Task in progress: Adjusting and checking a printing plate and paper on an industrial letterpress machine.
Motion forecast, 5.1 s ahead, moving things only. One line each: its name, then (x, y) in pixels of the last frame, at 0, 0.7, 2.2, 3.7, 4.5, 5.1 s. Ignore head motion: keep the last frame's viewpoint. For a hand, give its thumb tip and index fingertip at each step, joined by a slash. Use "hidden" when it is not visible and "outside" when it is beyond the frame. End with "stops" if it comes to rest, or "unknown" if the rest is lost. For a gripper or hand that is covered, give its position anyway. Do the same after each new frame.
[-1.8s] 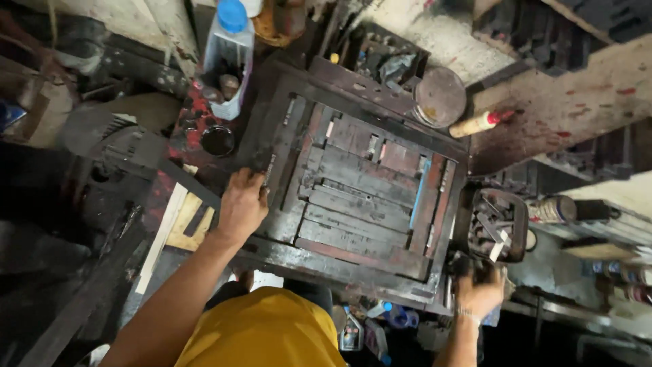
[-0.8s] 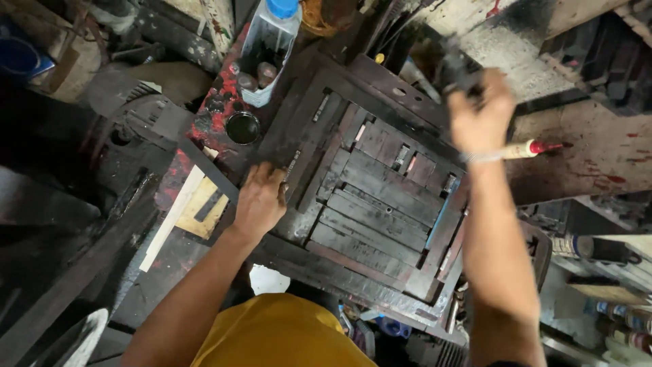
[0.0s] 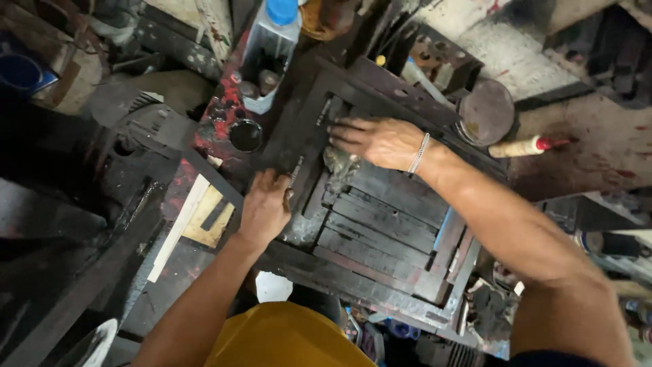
gray ink-stained rag: (339, 163) (309, 127) (567, 337) (524, 277) stops
metal T-shaped quoin key: (464, 316) (464, 316) (464, 316) (464, 316) (520, 354) (489, 350)
left hand: (286, 193)/(287, 184) (285, 192)/(286, 184) (294, 192)/(290, 180) (294, 192)/(293, 176) (339, 219)/(343, 201) (370, 222)/(378, 191)
right hand: (368, 148)/(337, 137) (314, 129)/(326, 128) (615, 364)/(604, 340) (457, 333)/(475, 342) outside/(530, 364) (491, 352)/(493, 343)

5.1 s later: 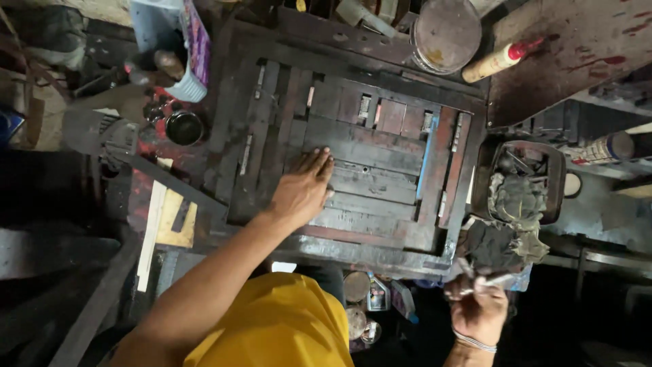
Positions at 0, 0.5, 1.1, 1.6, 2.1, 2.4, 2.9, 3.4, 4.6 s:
metal T-shaped quoin key: (481, 281) (422, 205) (396, 181) (376, 164) (366, 227) (368, 225) hidden hidden (364, 238)
left hand: (330, 191)/(329, 157) (329, 191)/(326, 158) (328, 189)/(328, 157) (326, 189)/(327, 160) (323, 191)/(328, 160) (322, 192)/(327, 158) (331, 162)/(326, 123) (333, 156)/(326, 120) (334, 178)/(314, 143)
right hand: (482, 283)/(482, 274) (409, 213)/(413, 215) (382, 181)/(395, 188) (372, 171)/(385, 174) (359, 236)/(368, 230) (364, 229)/(378, 224) (322, 194)/(328, 184) (255, 123)/(244, 97) (266, 117)/(261, 106)

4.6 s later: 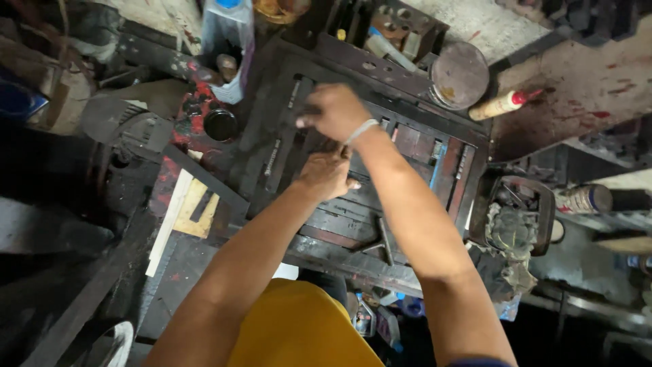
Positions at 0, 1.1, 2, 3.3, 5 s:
left hand: (356, 185)/(341, 150) (356, 184)/(345, 136) (357, 188)/(342, 154) (333, 167)/(314, 123) unknown
right hand: (308, 118)/(305, 108) (314, 105)/(322, 100) (315, 122)/(320, 111) (326, 104)/(327, 93) outside

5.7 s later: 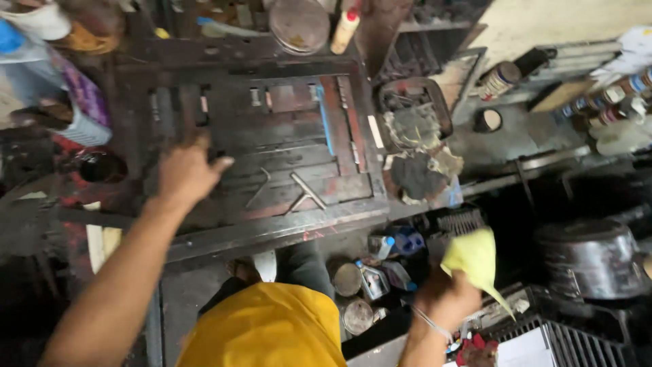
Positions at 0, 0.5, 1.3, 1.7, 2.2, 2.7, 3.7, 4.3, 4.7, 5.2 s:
smudged yellow paper sheet: (473, 261) (287, 132) (307, 136) (273, 148) (250, 107) (250, 105) (299, 160) (288, 144) (281, 133) (283, 101)
left hand: (230, 161)/(203, 132) (188, 110)/(221, 120) (251, 147)/(239, 120) (235, 137)/(223, 124) (210, 94)/(201, 85) (201, 94)/(184, 82) (281, 145)/(262, 136) (270, 167)/(263, 171) (227, 126)/(210, 118) (235, 89)/(215, 80)
right hand: (455, 270)/(460, 258) (314, 178)/(311, 171) (354, 126)/(360, 125) (323, 122)/(332, 117) (307, 67)/(311, 66) (304, 63)/(309, 63) (254, 109)/(253, 104) (246, 130)/(249, 128) (320, 89)/(321, 83) (332, 59)/(336, 57)

